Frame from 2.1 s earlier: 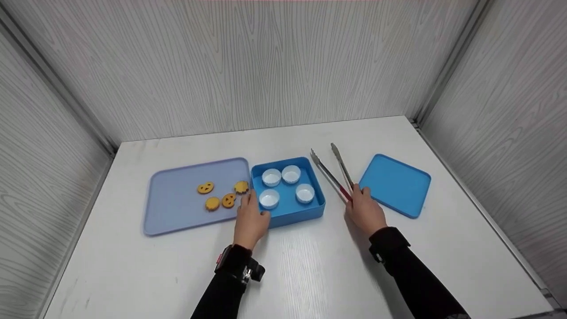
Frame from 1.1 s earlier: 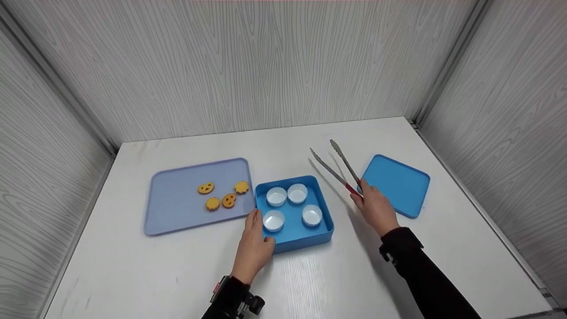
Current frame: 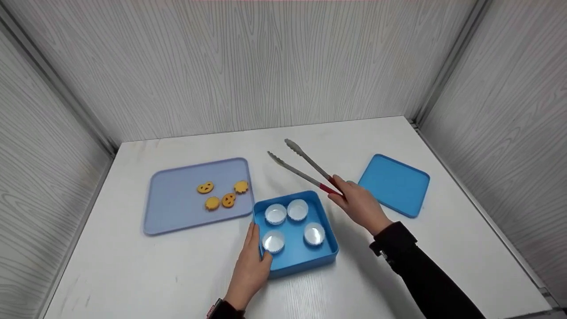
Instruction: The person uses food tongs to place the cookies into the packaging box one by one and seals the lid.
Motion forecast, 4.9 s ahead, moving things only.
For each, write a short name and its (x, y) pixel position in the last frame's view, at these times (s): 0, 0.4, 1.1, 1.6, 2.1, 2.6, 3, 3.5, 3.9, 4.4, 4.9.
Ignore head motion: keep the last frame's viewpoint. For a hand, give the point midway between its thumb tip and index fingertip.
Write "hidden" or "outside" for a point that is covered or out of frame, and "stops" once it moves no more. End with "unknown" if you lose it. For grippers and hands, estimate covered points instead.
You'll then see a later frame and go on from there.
metal tongs with red handle: (309, 170) (284, 182) (270, 188) (271, 186) (277, 185) (281, 184) (292, 180) (303, 178) (313, 171) (327, 188) (337, 209)
lavender rectangular tray: (199, 196) (199, 196) (199, 196) (199, 196) (203, 195) (207, 193) (220, 189) (232, 186) stops
flower-shaped yellow cookie: (241, 187) (241, 187) (241, 187) (243, 185) (249, 181) (253, 180) (263, 176) (274, 172) (281, 160) (290, 176) (294, 196)
right hand: (327, 183) (303, 189) (288, 190) (286, 189) (291, 187) (296, 186) (305, 183) (319, 182) (334, 180) (354, 199) (364, 217)

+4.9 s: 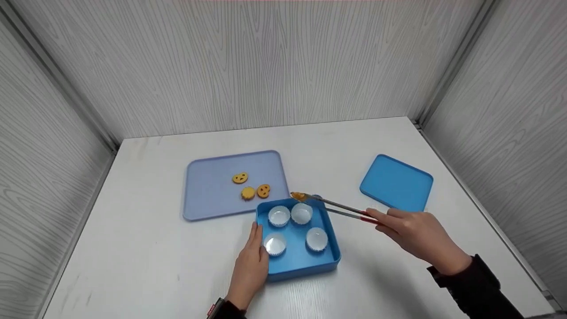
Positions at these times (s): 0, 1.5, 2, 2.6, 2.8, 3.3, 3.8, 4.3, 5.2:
metal tongs with red handle: (342, 209) (347, 222) (345, 220) (345, 220) (346, 220) (350, 221) (331, 192) (314, 186) (298, 183)
flower-shaped yellow cookie: (299, 196) (308, 214) stops
right hand: (369, 218) (371, 228) (371, 227) (370, 226) (371, 226) (374, 225) (355, 198) (329, 187) (314, 183)

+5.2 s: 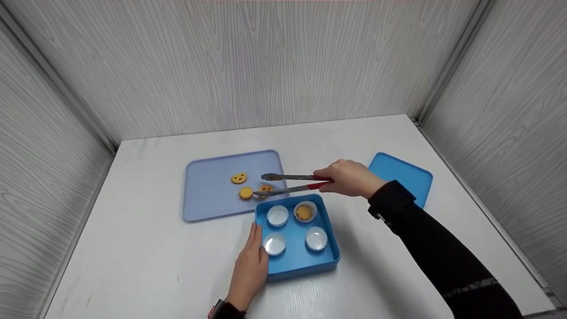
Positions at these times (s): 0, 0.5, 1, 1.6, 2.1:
metal tongs with red handle: (297, 183) (302, 177) (305, 184) (308, 184) (320, 183)
lavender rectangular tray: (234, 185) (234, 185) (234, 185) (234, 185) (246, 184)
pretzel-shaped cookie: (266, 190) (272, 191) (272, 186) (274, 184) (286, 181)
right hand: (312, 182) (318, 179) (322, 184) (324, 184) (336, 184)

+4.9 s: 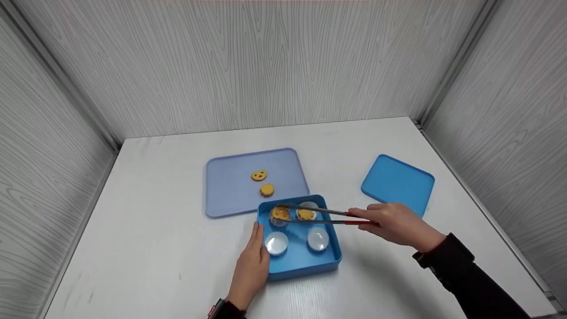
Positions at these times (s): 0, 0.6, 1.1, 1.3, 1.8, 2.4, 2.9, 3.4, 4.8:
metal tongs with red handle: (326, 216) (326, 216) (327, 216) (329, 215) (333, 206) (324, 193) (313, 188) (304, 186) (307, 186)
right hand: (350, 217) (349, 218) (351, 218) (354, 216) (360, 209) (348, 197) (334, 190) (322, 186) (323, 186)

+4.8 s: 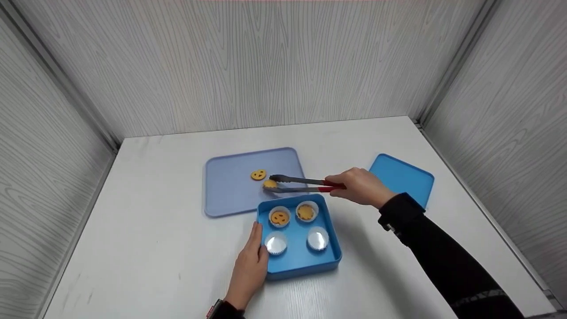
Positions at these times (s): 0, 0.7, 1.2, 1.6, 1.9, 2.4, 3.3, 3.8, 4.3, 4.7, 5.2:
metal tongs with red handle: (307, 185) (308, 185) (312, 183) (318, 182) (332, 185) (349, 198) (360, 221) (358, 227) (357, 228) (357, 228) (360, 224)
round yellow cookie: (270, 184) (271, 182) (280, 179) (284, 173) (293, 175) (307, 187) (315, 219) (315, 228) (316, 230) (315, 237) (316, 239)
right hand: (323, 185) (325, 185) (331, 184) (338, 184) (355, 190) (380, 201) (390, 219) (387, 225) stops

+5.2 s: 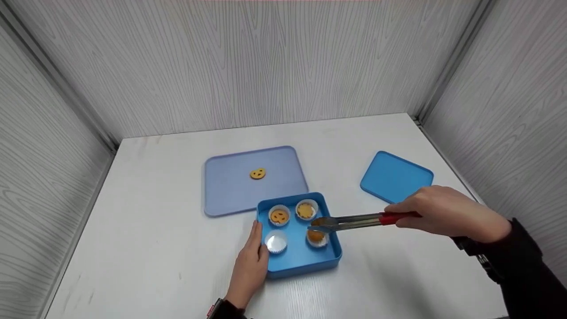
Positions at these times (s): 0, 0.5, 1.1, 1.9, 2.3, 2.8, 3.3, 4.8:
metal tongs with red handle: (360, 221) (361, 220) (358, 222) (361, 217) (356, 211) (350, 194) (338, 183) (303, 178)
right hand: (388, 220) (390, 220) (385, 222) (386, 215) (385, 209) (377, 195) (364, 185) (319, 179)

